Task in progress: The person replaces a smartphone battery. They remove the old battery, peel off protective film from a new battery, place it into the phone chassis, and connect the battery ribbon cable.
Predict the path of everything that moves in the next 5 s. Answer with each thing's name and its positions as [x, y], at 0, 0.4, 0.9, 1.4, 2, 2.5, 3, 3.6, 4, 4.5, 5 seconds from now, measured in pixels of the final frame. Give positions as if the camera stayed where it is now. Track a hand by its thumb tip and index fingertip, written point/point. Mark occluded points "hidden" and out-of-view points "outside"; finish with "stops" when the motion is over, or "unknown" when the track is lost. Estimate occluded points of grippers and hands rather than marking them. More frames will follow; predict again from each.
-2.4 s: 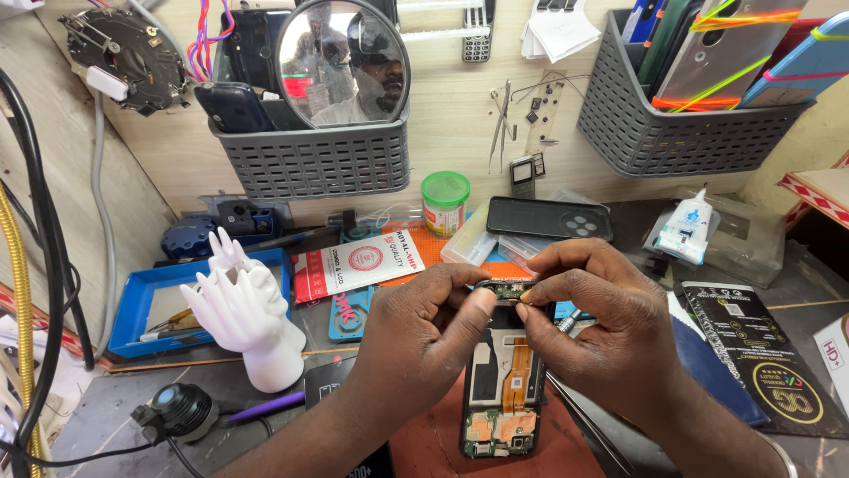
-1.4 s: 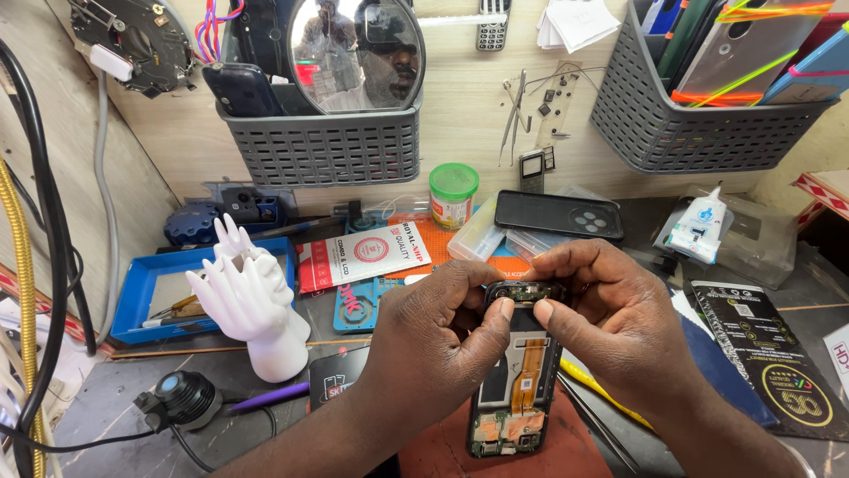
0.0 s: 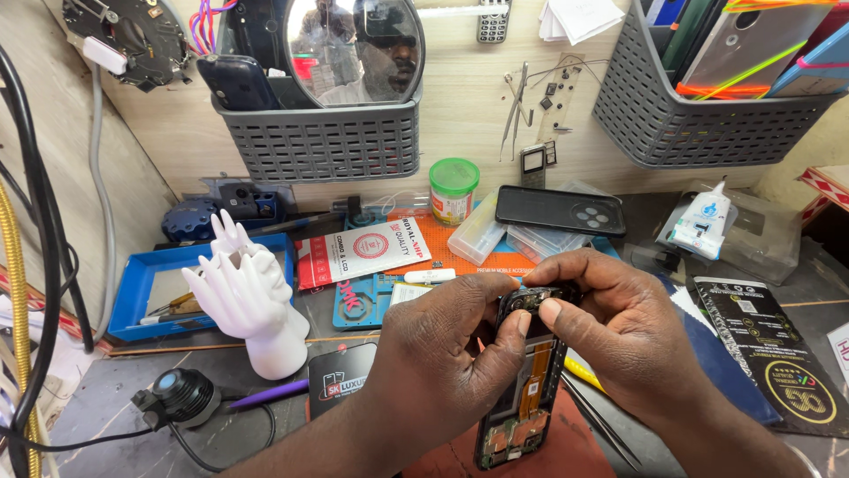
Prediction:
opened smartphone chassis with orange ribbon cable: [525, 377] [530, 380] [527, 377] [534, 380] [519, 364] [520, 366] [519, 362] [517, 365] stops
left hand: [524, 323]/[516, 287] [530, 327]/[523, 292] [520, 319]/[511, 284] [531, 328]/[524, 295] [504, 302]/[497, 277] [500, 303]/[499, 278] [487, 320]/[502, 271] [479, 295]/[498, 279] [481, 297]/[496, 279] [481, 298]/[499, 285] [489, 300]/[494, 290]
right hand: [552, 309]/[537, 286] [554, 310]/[538, 290] [566, 312]/[549, 271] [556, 322]/[554, 292] [565, 309]/[549, 265] [544, 306]/[551, 288] [545, 306]/[551, 286] [544, 315]/[544, 297] [550, 312]/[551, 286] [546, 315]/[551, 300] [547, 319]/[554, 306]

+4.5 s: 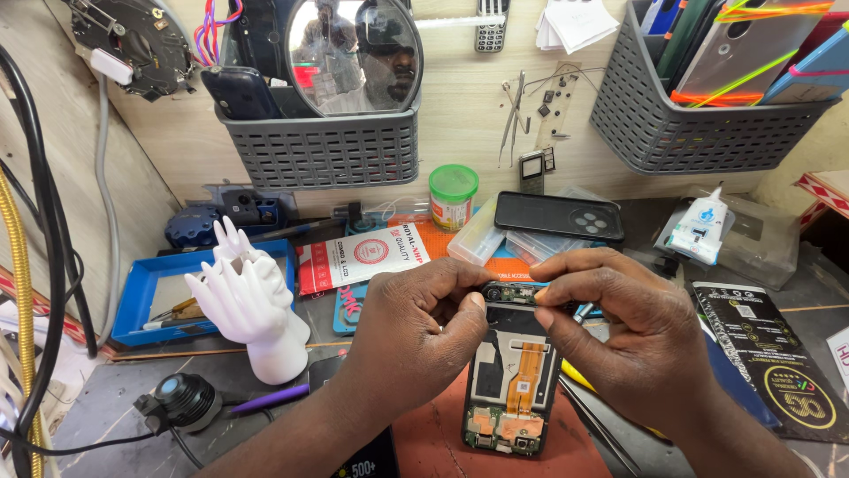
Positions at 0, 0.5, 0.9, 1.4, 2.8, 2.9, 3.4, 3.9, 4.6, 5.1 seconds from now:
opened smartphone chassis with orange ribbon cable: [511, 369] [513, 371] [515, 376] [515, 376] [517, 386] stops
left hand: [480, 303]/[498, 290] [488, 305]/[493, 295] [509, 317]/[491, 301] [514, 320]/[502, 292] [519, 337]/[509, 307] stops
right hand: [544, 319]/[549, 304] [545, 324]/[551, 311] [549, 325]/[557, 313] [550, 333]/[555, 306] [560, 321]/[558, 278] stops

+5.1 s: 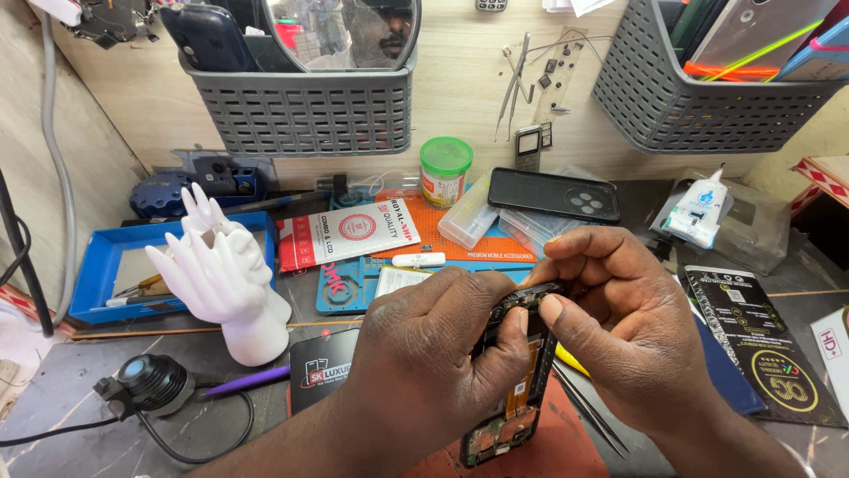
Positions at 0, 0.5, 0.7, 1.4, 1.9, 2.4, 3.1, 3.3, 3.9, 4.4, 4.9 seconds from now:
opened smartphone chassis with orange ribbon cable: [520, 377] [510, 350] [498, 343] [518, 283] [451, 280] [429, 226] [437, 253] [444, 266] [471, 333] [472, 374] [488, 403]
black tweezers: hidden hidden hidden [503, 350] [503, 350] [503, 350] [510, 327] [512, 320] [519, 300] [465, 380] [485, 414]
left hand: [522, 322]/[511, 295] [487, 283]/[489, 267] [477, 274]/[483, 267] [466, 291]/[459, 264] [408, 199]/[409, 184] [420, 231]/[435, 216] [431, 246]/[434, 212] [434, 257]/[429, 217] [449, 314]/[430, 255] [430, 325]/[433, 291] [445, 357]/[449, 322]
right hand: [556, 307]/[553, 256] [549, 279]/[554, 234] [540, 275]/[543, 230] [570, 236]/[560, 208] [498, 318]/[478, 304] [545, 245]/[544, 244] [494, 324]/[500, 304] [505, 312]/[507, 286] [537, 303]/[546, 284] [511, 426]/[502, 403] [540, 467]/[524, 443]

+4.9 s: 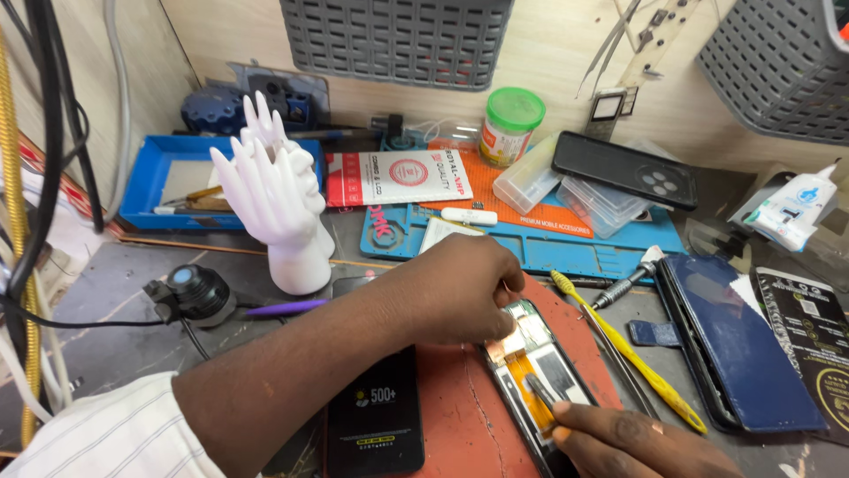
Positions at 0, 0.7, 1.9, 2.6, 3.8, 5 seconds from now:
left hand: [499, 328]/[505, 293] [501, 337]/[516, 309] [527, 361]/[517, 310] [530, 368]/[519, 307] [528, 372]/[518, 308] [523, 380]/[521, 304]

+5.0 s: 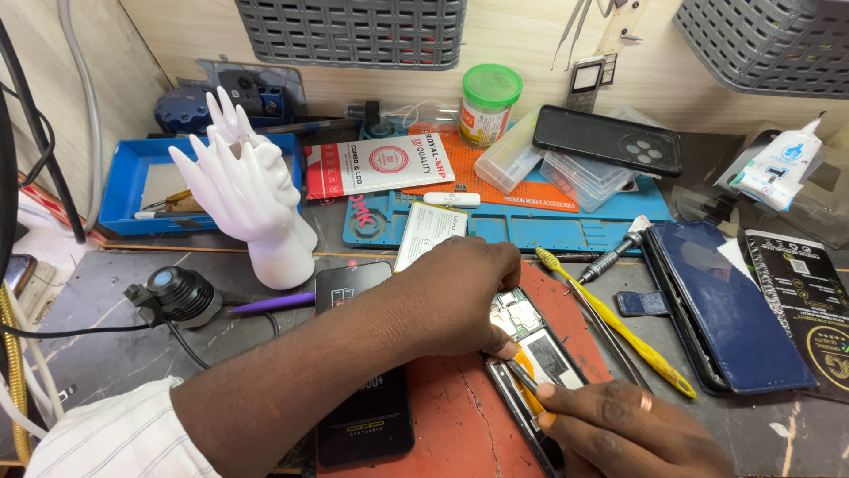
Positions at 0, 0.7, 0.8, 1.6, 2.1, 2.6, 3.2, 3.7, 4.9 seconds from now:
opened smartphone chassis with orange ribbon cable: [535, 369] [532, 373] [533, 373] [534, 374] [532, 376] [552, 377] [526, 368] stops
black tweezers: [528, 381] [531, 370] [531, 369] [535, 370] [539, 381] [624, 282] [611, 300] stops
left hand: [510, 364]/[505, 287] [504, 362]/[501, 286] [504, 362]/[501, 286] [512, 355]/[502, 287] [510, 354]/[502, 287] [514, 344]/[504, 278] [490, 324]/[502, 285] [485, 319]/[501, 283] [493, 308]/[500, 287]
right hand: [554, 438]/[553, 423] [554, 422]/[551, 410] [554, 424]/[548, 409] [553, 426]/[547, 411] [565, 428]/[568, 422] [610, 376]/[629, 307] [536, 382]/[527, 348] [524, 366]/[513, 338] [535, 397]/[534, 358]

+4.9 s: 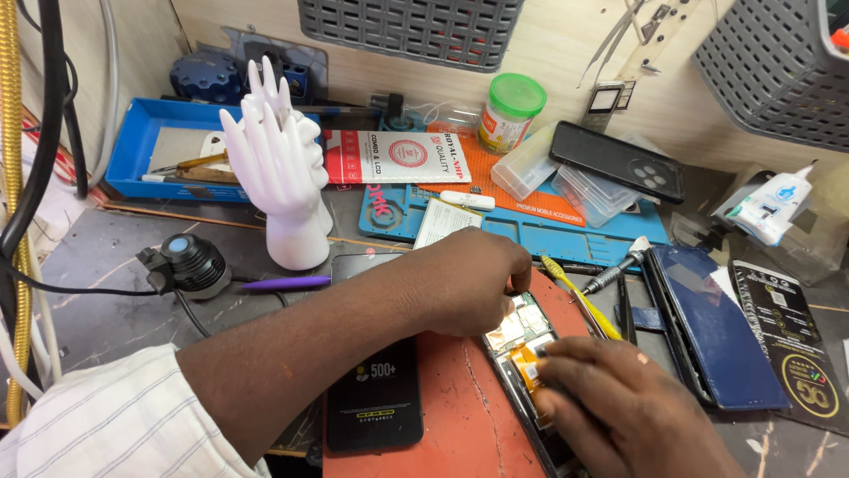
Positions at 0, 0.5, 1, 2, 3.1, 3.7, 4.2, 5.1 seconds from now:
left hand: [506, 312]/[512, 293] [510, 346]/[511, 291] [500, 358]/[512, 291] [503, 351]/[515, 292] [500, 348]/[510, 293] [501, 353]/[513, 293] [491, 357]/[506, 289] [508, 348]/[510, 292]
right hand: [542, 401]/[541, 364] [521, 430]/[526, 367] [554, 453]/[540, 411] [514, 460]/[524, 372] [504, 474]/[516, 375] outside/[518, 377] outside/[520, 379] [505, 475]/[521, 377]

